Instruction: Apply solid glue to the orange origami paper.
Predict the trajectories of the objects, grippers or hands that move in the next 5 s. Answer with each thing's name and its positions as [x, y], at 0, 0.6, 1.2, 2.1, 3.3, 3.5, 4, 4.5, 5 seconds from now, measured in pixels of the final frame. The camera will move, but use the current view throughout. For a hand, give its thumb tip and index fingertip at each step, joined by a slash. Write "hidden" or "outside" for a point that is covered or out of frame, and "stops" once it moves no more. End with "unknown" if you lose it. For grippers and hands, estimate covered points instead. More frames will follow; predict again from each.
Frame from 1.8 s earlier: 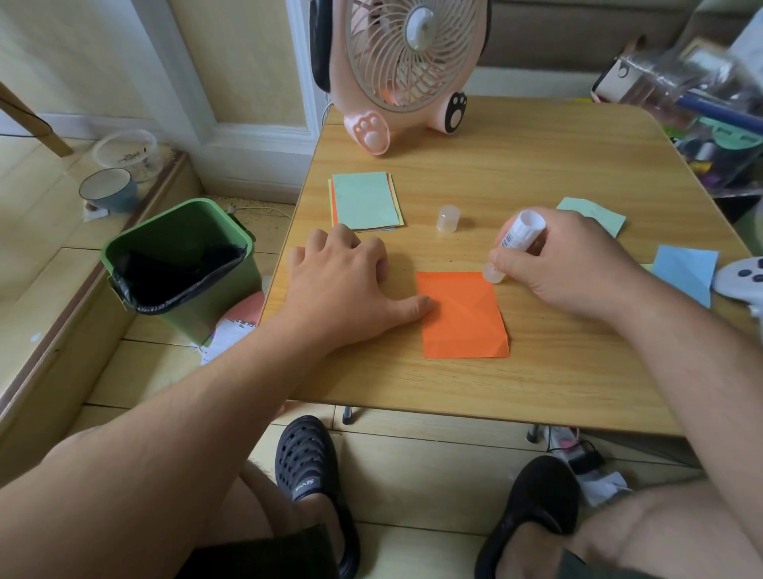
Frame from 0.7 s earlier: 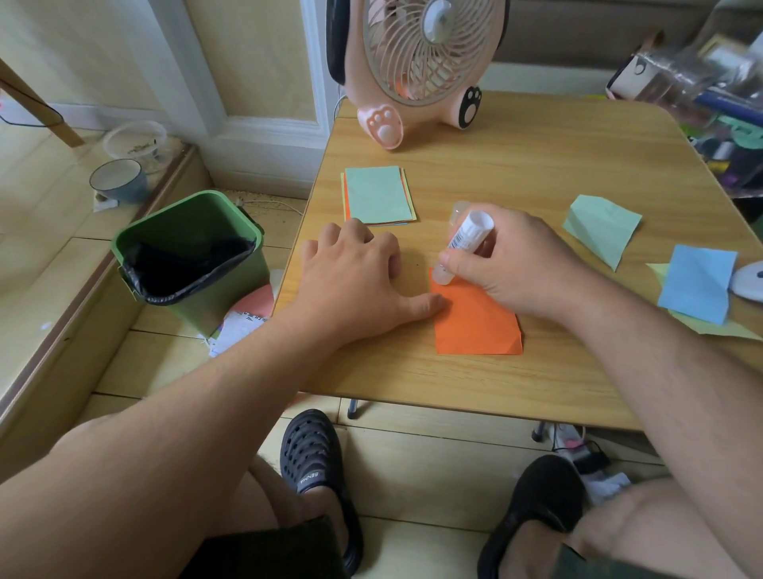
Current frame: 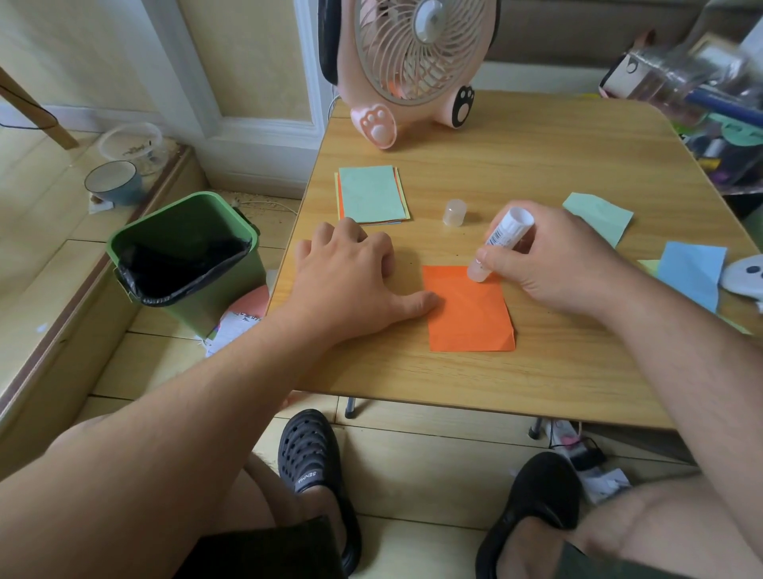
white glue stick: [502, 242] [525, 240] [464, 241] [477, 246] [536, 223] [482, 240] [456, 253] [492, 254] [522, 255]
left hand: [439, 297]/[383, 273] [437, 303]/[382, 277] [436, 304]/[382, 277] [436, 304]/[382, 278] [437, 305]/[383, 278] [444, 303]/[381, 280] [443, 311]/[381, 281] stops
right hand: [479, 251]/[494, 253] [507, 250]/[519, 252] [442, 242]/[456, 246] [457, 255]/[471, 253] [510, 225]/[524, 235] [457, 243]/[473, 244] [432, 262]/[452, 257] [471, 263]/[487, 266] [499, 262]/[514, 267]

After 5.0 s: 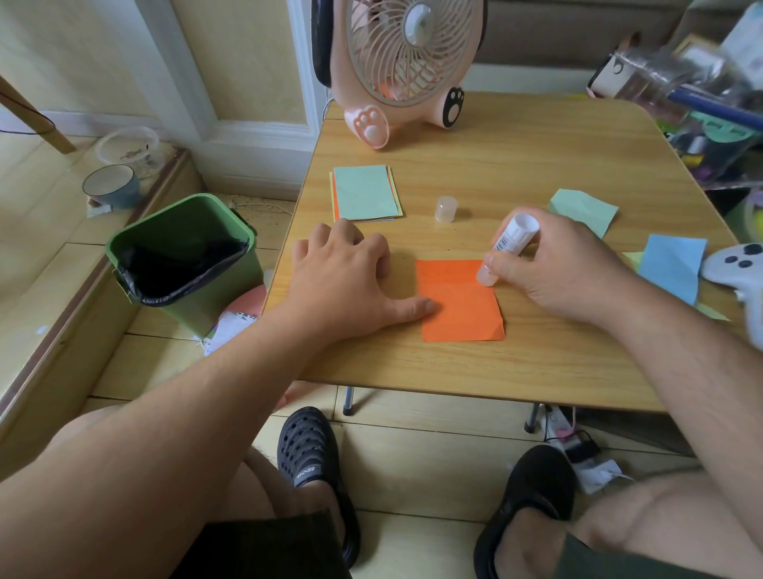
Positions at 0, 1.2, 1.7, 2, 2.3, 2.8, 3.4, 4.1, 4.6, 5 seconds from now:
white glue stick: [509, 247] [444, 251] [478, 252] [496, 252] [508, 250] [528, 227] [448, 253] [481, 258] [509, 256] [526, 245]
right hand: [488, 255]/[501, 259] [420, 261]/[440, 254] [458, 263]/[473, 262] [473, 262]/[486, 261] [484, 261]/[497, 261] [502, 229]/[514, 235] [425, 264]/[442, 258] [461, 270]/[475, 267] [485, 266]/[500, 266] [505, 248]/[515, 256]

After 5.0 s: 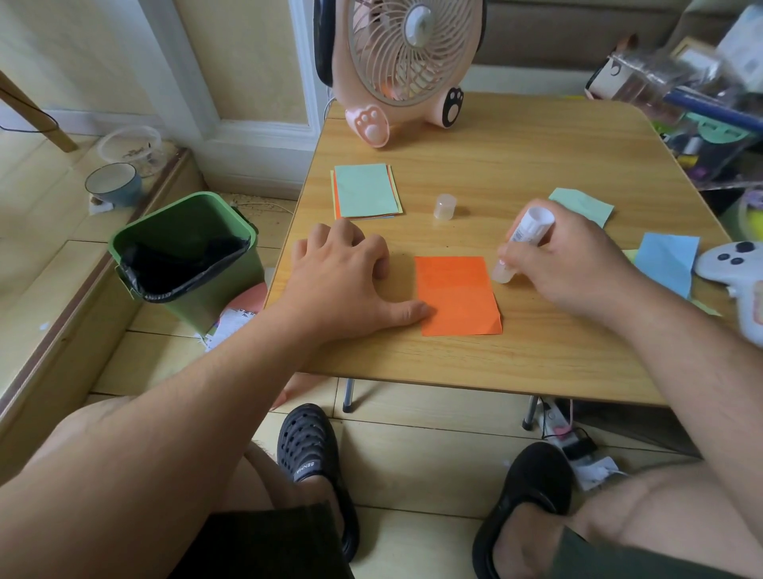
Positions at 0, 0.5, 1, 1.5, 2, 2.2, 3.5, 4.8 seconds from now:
white glue stick: [523, 241] [456, 256] [442, 258] [468, 257] [500, 255] [511, 254] [444, 261] [513, 260]
right hand: [502, 244]/[512, 252] [437, 261]/[450, 261] [419, 272]/[437, 265] [445, 270]/[459, 267] [479, 265]/[492, 264] [489, 263]/[502, 262] [421, 281]/[436, 270] [493, 276]/[501, 268]

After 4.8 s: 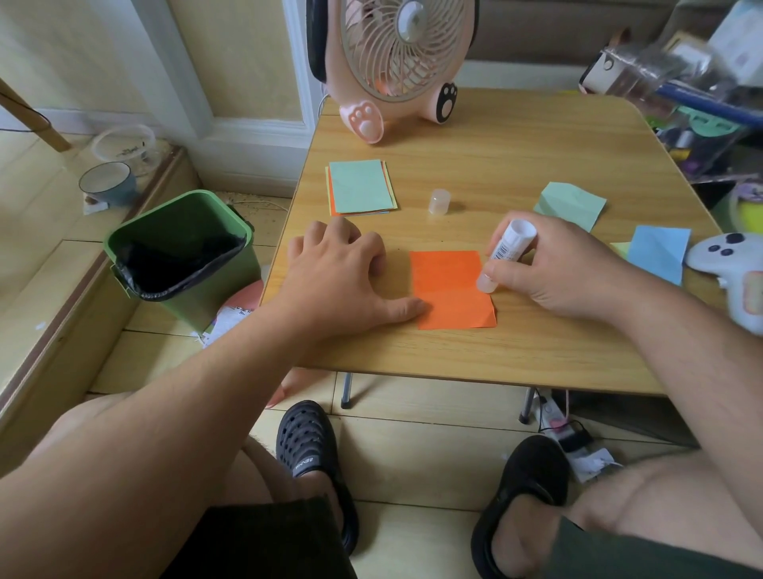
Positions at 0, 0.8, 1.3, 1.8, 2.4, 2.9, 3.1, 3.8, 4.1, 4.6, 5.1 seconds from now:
white glue stick: [507, 253] [450, 262] [451, 265] [483, 265] [509, 263] [525, 233] [489, 251] [449, 266] [469, 266] [498, 266] [514, 262]
right hand: [487, 269]/[494, 261] [429, 272]/[441, 263] [431, 278]/[442, 267] [459, 278]/[473, 270] [487, 277]/[498, 270] [503, 240]/[512, 240] [469, 259]/[481, 255] [425, 285]/[443, 272] [449, 285]/[461, 276] [478, 282]/[488, 274] [494, 274]/[501, 269]

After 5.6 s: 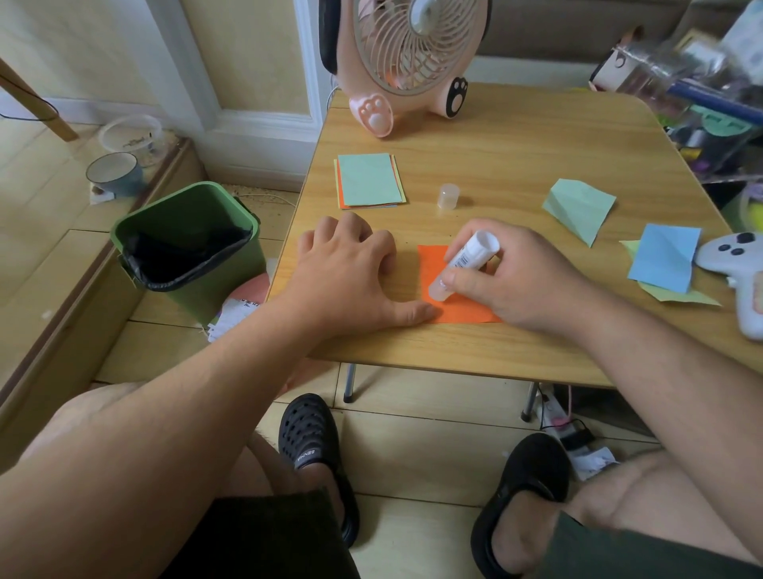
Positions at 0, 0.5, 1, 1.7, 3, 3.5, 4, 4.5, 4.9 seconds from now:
white glue stick: [464, 265] [457, 266] [494, 266] [518, 264] [451, 273] [487, 274] [517, 272] [552, 245] [496, 258]
right hand: [443, 275]/[456, 265] [438, 280]/[450, 272] [472, 283]/[484, 274] [495, 280]/[508, 274] [428, 291]/[442, 278] [462, 292]/[475, 283] [492, 290]/[506, 280] [523, 254]/[533, 253] [474, 267]/[486, 261]

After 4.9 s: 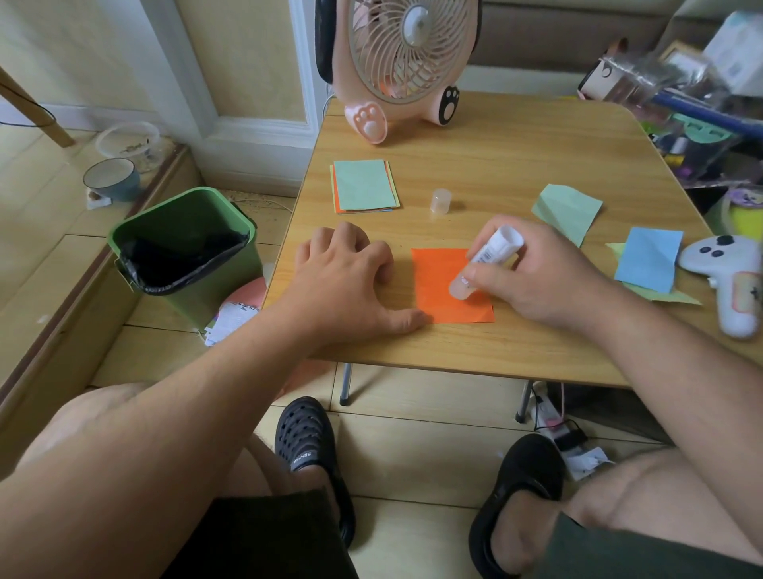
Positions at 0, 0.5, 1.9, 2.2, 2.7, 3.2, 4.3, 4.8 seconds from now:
white glue stick: [486, 260] [450, 279] [530, 265] [492, 268] [459, 285] [468, 286] [520, 287] [481, 280]
left hand: [428, 317]/[385, 277] [428, 318]/[383, 277] [427, 317]/[384, 279] [412, 307]/[383, 279] [421, 296]/[384, 275] [420, 293]/[384, 275] [430, 307]/[386, 277] [417, 293]/[385, 275]
right hand: [465, 269]/[476, 263] [429, 295]/[440, 283] [505, 274]/[516, 269] [471, 276]/[481, 270] [437, 300]/[447, 286] [449, 304]/[457, 294] [491, 307]/[508, 294] [456, 293]/[471, 279]

